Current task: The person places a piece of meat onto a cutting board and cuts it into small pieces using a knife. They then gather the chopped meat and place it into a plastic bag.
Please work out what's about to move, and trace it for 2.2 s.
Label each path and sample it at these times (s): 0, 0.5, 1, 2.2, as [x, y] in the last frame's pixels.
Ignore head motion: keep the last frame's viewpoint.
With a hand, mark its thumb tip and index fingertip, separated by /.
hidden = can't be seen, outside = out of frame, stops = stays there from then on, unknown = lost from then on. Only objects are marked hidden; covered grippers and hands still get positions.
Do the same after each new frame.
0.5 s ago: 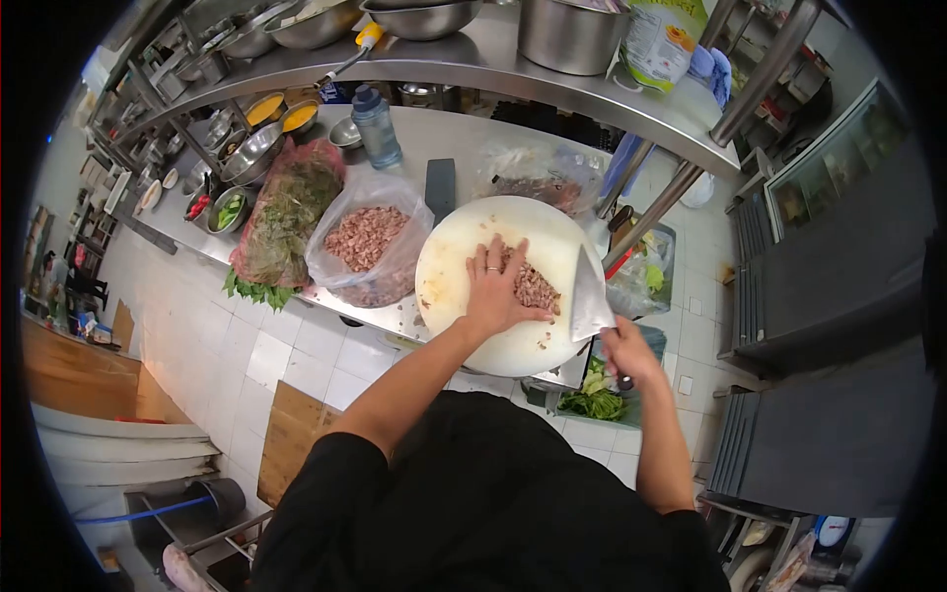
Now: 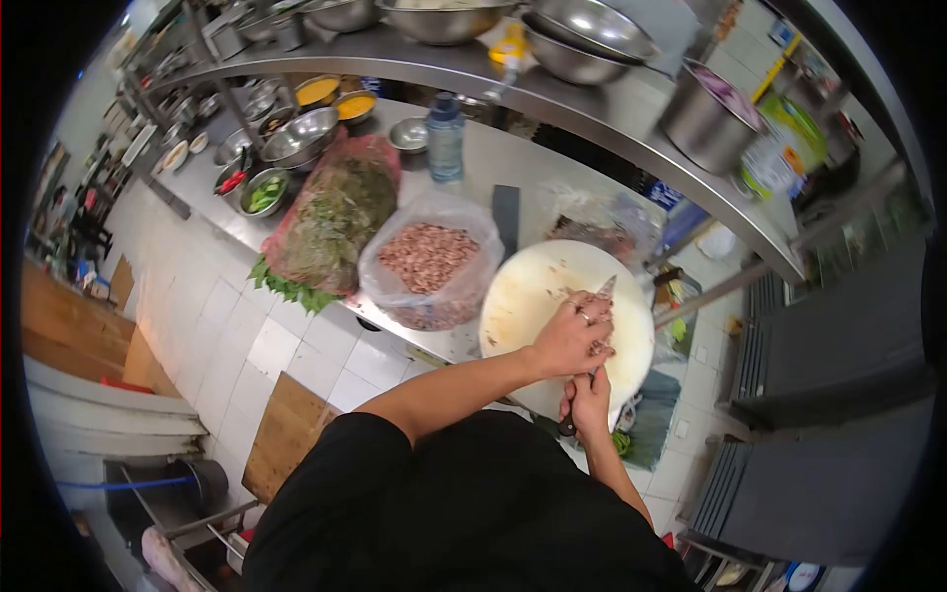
cleaver with dark handle: [595, 329] [438, 274] [640, 346] [576, 365]
pile of chopped meat: [590, 320] [420, 246] hidden hidden
left hand: [604, 348]/[608, 326] [440, 232]/[430, 226] [569, 284]/[563, 253] [588, 360]/[579, 323]
right hand: [577, 366]/[578, 367] [442, 279]/[447, 282] [645, 383]/[645, 375] [576, 388]/[574, 391]

